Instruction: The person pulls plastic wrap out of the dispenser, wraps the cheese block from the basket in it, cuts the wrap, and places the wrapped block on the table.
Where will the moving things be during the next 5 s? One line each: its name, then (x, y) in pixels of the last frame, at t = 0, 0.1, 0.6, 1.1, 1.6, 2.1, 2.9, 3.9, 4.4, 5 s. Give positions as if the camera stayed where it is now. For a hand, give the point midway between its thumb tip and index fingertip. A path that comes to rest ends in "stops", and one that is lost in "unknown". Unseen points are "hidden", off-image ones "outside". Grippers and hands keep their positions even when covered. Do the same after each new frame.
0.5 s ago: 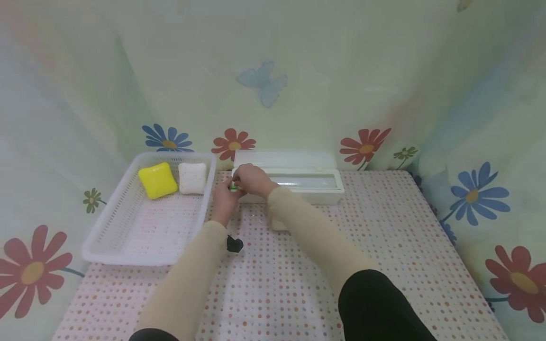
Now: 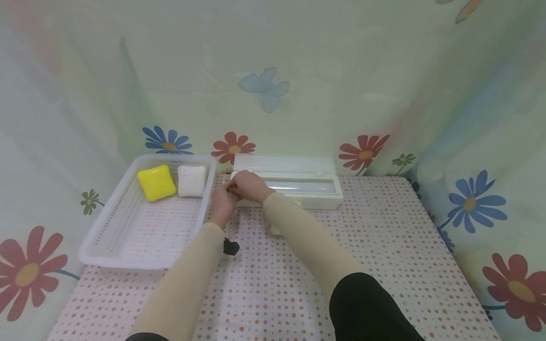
green slide cutter: (232, 190) (232, 191) (235, 191) (238, 190) (243, 191) (265, 192) (318, 192) (339, 191) stops
right hand: (244, 190) (244, 191) (249, 191) (250, 192) (255, 191) (277, 193) (328, 194) (350, 195) (350, 195) (348, 201)

